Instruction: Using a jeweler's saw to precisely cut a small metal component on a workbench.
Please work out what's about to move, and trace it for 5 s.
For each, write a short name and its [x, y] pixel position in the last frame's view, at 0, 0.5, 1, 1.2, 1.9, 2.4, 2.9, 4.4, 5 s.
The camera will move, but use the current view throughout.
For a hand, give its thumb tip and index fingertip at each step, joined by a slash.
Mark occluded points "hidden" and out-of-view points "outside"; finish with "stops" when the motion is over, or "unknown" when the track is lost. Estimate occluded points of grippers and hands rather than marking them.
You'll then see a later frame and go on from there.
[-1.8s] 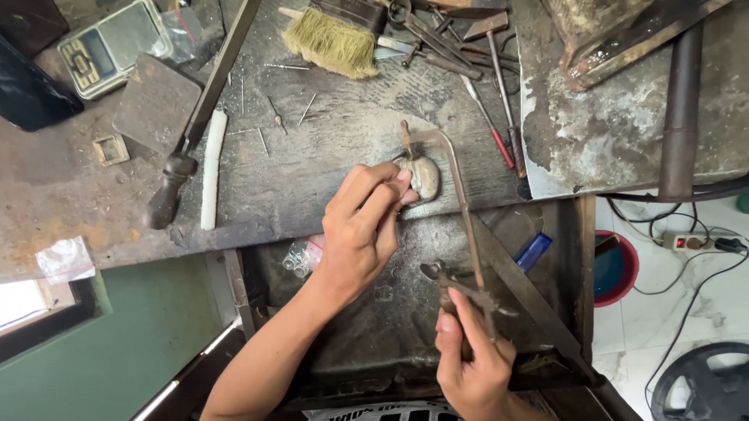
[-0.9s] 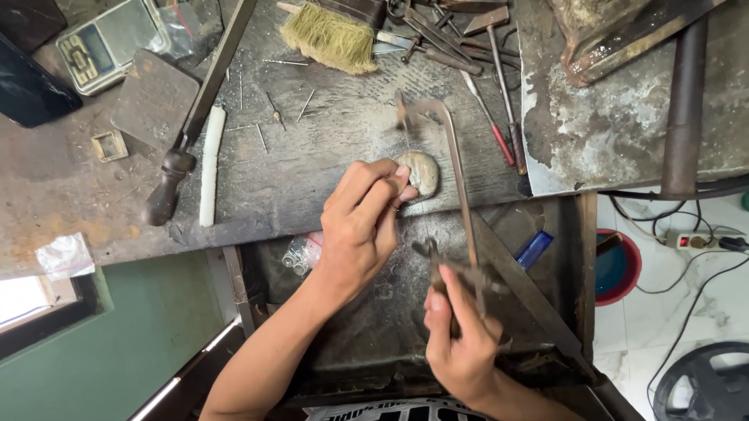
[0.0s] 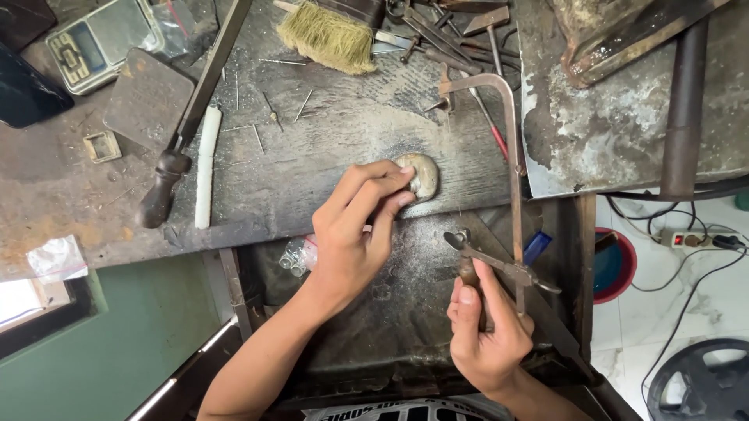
jeweler's saw: [515, 193] [484, 183] [475, 184] [471, 183] [471, 211] [462, 186] [468, 217] [481, 220] [472, 216]
left hand: [406, 189]/[407, 178] [416, 193]/[407, 179] [412, 191]/[410, 182] [405, 188]/[408, 184] [404, 186]/[406, 186] stops
right hand: [465, 291]/[476, 264] [454, 285]/[461, 257] [450, 282]/[455, 253] [447, 279]/[451, 251] [441, 301]/[449, 273] [444, 293]/[450, 261] [451, 314]/[457, 283] [461, 319]/[465, 286] [452, 311]/[458, 278]

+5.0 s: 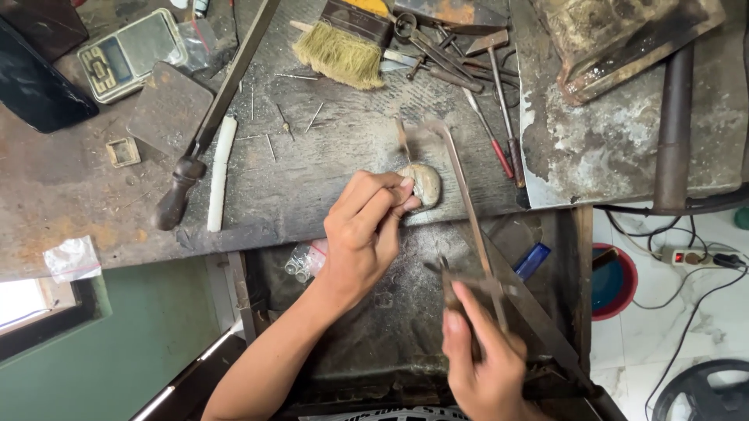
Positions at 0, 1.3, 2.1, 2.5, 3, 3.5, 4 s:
jeweler's saw: [474, 225] [469, 202] [478, 239] [476, 233] [515, 211] [534, 206] [540, 204]
small silver ring: hidden hidden hidden hidden [411, 191] [412, 190] [393, 188]
left hand: [412, 192]/[408, 198] [413, 194]/[408, 195] [414, 193]/[407, 199] [414, 192]/[408, 195] [412, 192]/[407, 196] [416, 196]/[410, 185] [388, 194]/[388, 183]
right hand: [453, 317]/[459, 285] [447, 305]/[453, 272] [449, 330]/[457, 297] [450, 323]/[457, 293] [468, 308]/[479, 279] [477, 291]/[489, 265] [480, 286]/[491, 261]

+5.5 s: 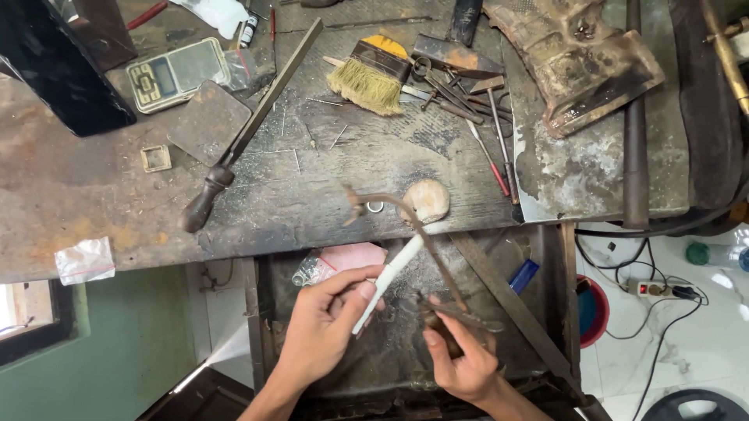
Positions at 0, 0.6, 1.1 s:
jeweler's saw: [433, 255] [425, 258] [499, 238]
white wax stick: [385, 281] [382, 248] [302, 173]
left hand: [371, 291]/[384, 272] [366, 256]/[380, 239] [364, 215]/[366, 186]
right hand: [429, 333]/[436, 308] [435, 334]/[441, 313] [462, 318]/[472, 294]

